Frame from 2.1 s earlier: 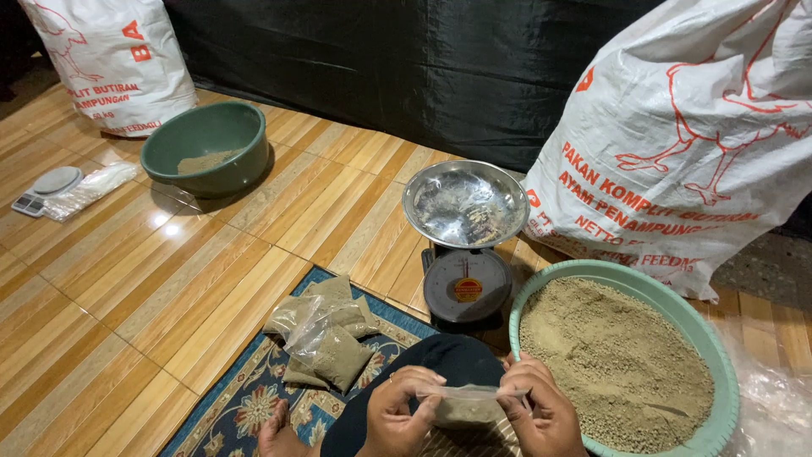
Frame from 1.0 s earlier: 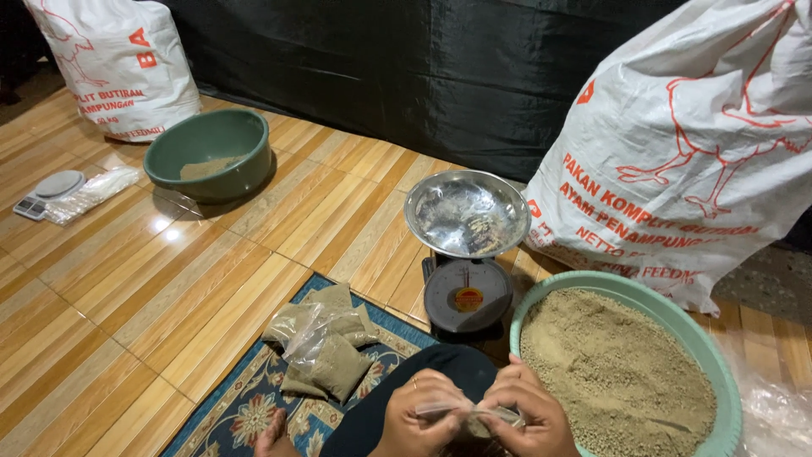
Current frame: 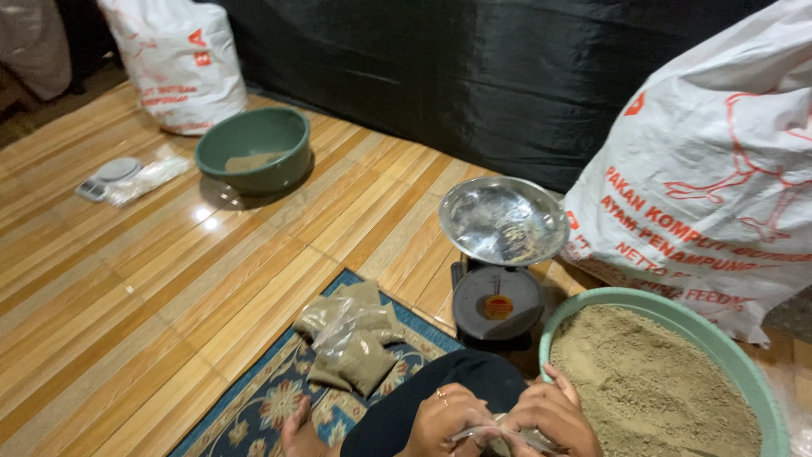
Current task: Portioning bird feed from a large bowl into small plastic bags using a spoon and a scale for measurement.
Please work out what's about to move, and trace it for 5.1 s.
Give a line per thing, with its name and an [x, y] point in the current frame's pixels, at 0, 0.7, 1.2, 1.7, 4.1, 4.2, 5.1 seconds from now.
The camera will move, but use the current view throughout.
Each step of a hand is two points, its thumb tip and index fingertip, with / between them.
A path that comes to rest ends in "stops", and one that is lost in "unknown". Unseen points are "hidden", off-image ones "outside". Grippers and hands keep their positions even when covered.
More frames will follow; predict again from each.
small clear plastic bag filled with feed: [495, 439] [371, 326] [355, 324] [363, 318] hidden hidden hidden
left hand: [495, 432]/[488, 432] [353, 291]/[357, 290] [334, 317]/[329, 322] [482, 341]/[473, 303] unknown

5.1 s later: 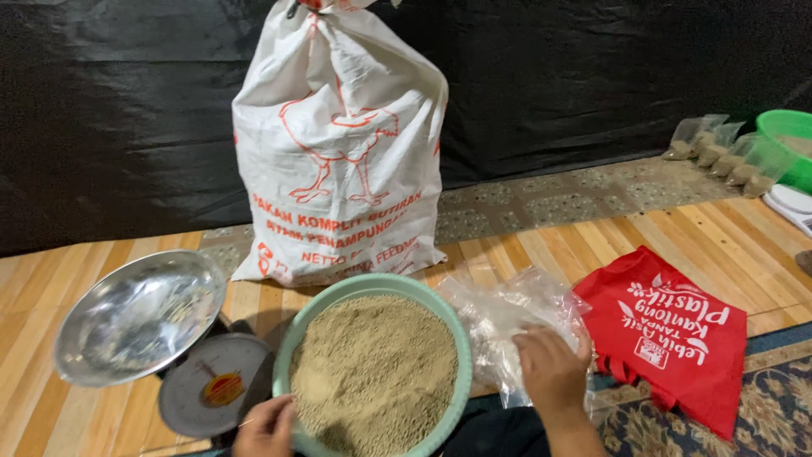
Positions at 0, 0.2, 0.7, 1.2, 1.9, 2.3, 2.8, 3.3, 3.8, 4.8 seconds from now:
small clear plastic bag: [518, 325] [426, 371] [381, 401] [391, 356] [322, 349] [309, 338] [308, 334] stops
metal spoon: hidden hidden hidden hidden [427, 383] [415, 366] [339, 419] [352, 383] [401, 306] [384, 381]
left hand: [292, 413]/[289, 403] [388, 428]/[380, 399] [354, 406]/[355, 387] [364, 384]/[371, 370] [295, 354]/[298, 336] [281, 348]/[284, 329] [281, 347]/[283, 329] [281, 349]/[282, 331] [273, 348]/[275, 330] [274, 345]/[276, 327]
right hand: [526, 345]/[516, 339] [441, 398]/[437, 397] [405, 442]/[409, 434] [424, 392]/[429, 376] [431, 391]/[425, 380] [427, 387]/[425, 381] [339, 447]/[343, 441] [357, 392]/[353, 391] [416, 305]/[416, 300] [397, 401]/[388, 396]

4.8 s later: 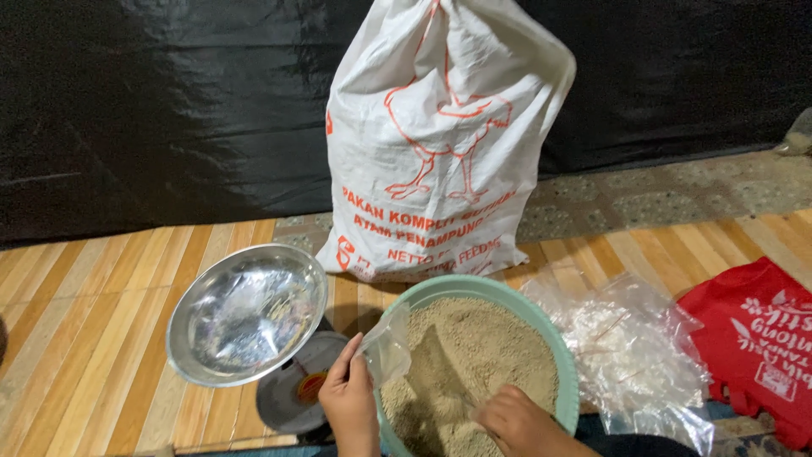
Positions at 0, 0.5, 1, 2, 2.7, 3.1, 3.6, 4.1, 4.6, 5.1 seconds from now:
small clear plastic bag: [387, 348] [399, 357] [403, 357] [403, 353] [431, 354] [433, 358] [432, 359] [431, 358] [431, 361] [420, 358]
metal spoon: [467, 402] [464, 454] [475, 420] [484, 384] [512, 366] [505, 380] [512, 382] [516, 381] [498, 368] [521, 355]
left hand: [358, 359]/[357, 339] [372, 364]/[373, 344] [377, 363]/[378, 343] [382, 372]/[383, 349] [418, 358]/[418, 340] [436, 371]/[431, 347] [425, 363]/[424, 350] [427, 366]/[428, 349] [436, 366]/[437, 352] [395, 352]/[393, 338]
right hand: [482, 426]/[473, 420] outside [484, 424]/[480, 416] [517, 407]/[498, 395] [545, 378]/[533, 368] [537, 378]/[519, 374] [551, 379]/[533, 376] [571, 376]/[549, 372] [546, 366]/[527, 358] [585, 391]/[574, 380]

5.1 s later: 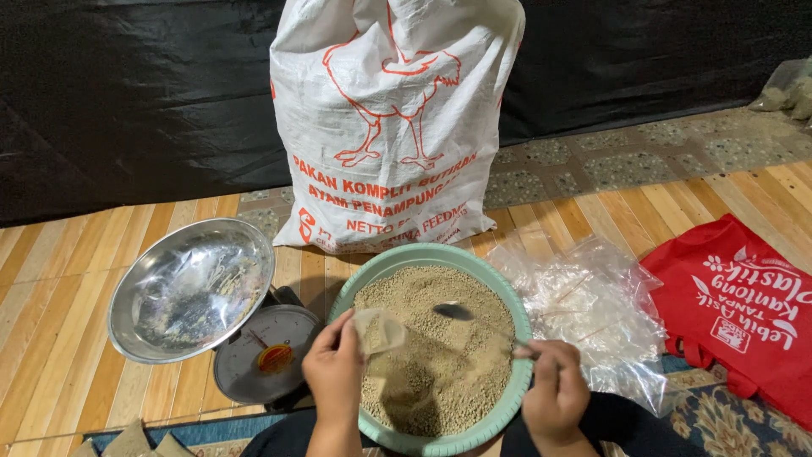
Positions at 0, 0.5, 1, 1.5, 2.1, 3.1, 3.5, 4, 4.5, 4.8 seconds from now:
metal spoon: [480, 325] [493, 324] [488, 338] [488, 342] [478, 341] [419, 316] [500, 317] [495, 331] [491, 339] [485, 342]
left hand: [351, 326]/[352, 312] [351, 336]/[349, 323] [371, 334]/[367, 322] [372, 335]/[370, 324] [372, 332]/[369, 321] [374, 331]/[372, 322] [364, 330]/[366, 321] stops
right hand: [540, 358]/[530, 347] [528, 332]/[517, 324] [521, 335]/[506, 329] [520, 338]/[505, 333] [526, 334]/[512, 329] [448, 322]/[442, 323] [545, 328]/[535, 319] [532, 326]/[519, 323] [519, 332]/[505, 331] [517, 332]/[502, 330]

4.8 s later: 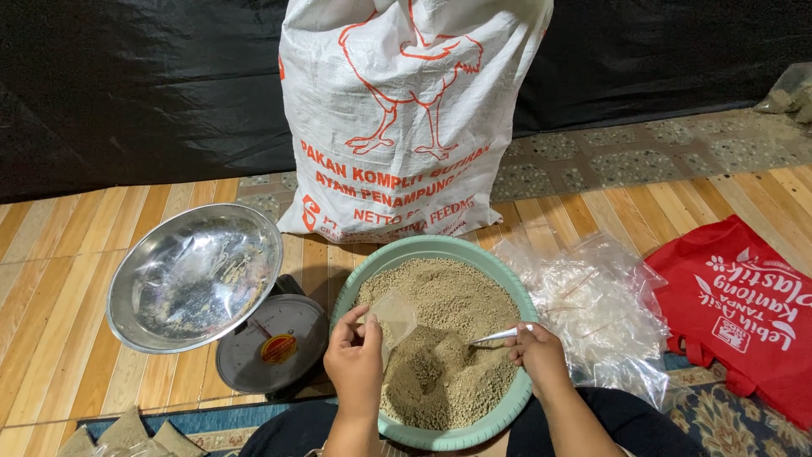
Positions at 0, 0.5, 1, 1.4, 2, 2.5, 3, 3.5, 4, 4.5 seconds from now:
small clear plastic bag: [392, 317] [396, 318] [397, 319] [397, 323] [377, 320] [376, 323] [384, 323] [392, 327] stops
metal spoon: [490, 338] [488, 335] [487, 309] [414, 315] [434, 319] [433, 344] [439, 346] [450, 341] [476, 331] [453, 308]
left hand: [373, 323]/[367, 309] [374, 323]/[370, 311] [376, 322]/[375, 315] [375, 322]/[377, 317] [349, 319]/[350, 313] [354, 318]/[348, 306] [362, 318]/[351, 304] [375, 327]/[365, 307] [377, 329]/[368, 307] [380, 331]/[374, 309]
right hand: [522, 328]/[507, 326] [531, 323]/[516, 321] [547, 291]/[530, 288] [444, 329]/[434, 321] [472, 328]/[461, 318] [456, 338]/[442, 333] [468, 337]/[452, 333] [487, 326]/[472, 325] [530, 314]/[514, 310] [505, 296]/[489, 289]

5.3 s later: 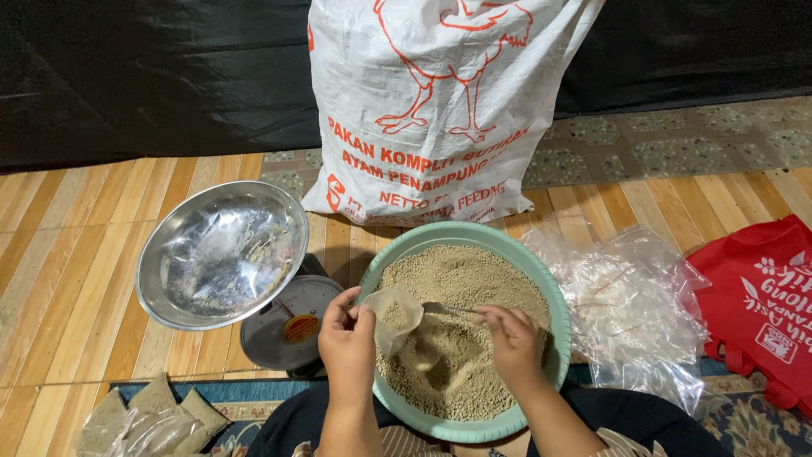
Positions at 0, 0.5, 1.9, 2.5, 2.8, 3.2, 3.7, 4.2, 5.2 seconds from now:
small clear plastic bag: [392, 317] [392, 316] [408, 313] [412, 322] [404, 326] [414, 322] [427, 332] [422, 315] [424, 316]
metal spoon: [454, 310] [454, 326] [495, 323] [424, 335] [454, 320] [469, 332] [469, 348] [470, 351] [485, 307]
left hand: [365, 310]/[359, 291] [367, 310]/[362, 291] [384, 309]/[379, 288] [392, 320]/[388, 291] [378, 315]/[376, 294] [390, 314]/[383, 294] [403, 317]/[403, 295] [397, 313]/[397, 292] [403, 317]/[401, 295]
right hand: [487, 317]/[479, 309] [478, 322]/[465, 319] [553, 302]/[535, 300] [450, 329]/[439, 325] [538, 360]/[527, 357] [502, 333]/[490, 328] [488, 341]/[476, 335] [510, 334]/[495, 332] [549, 299]/[533, 288]

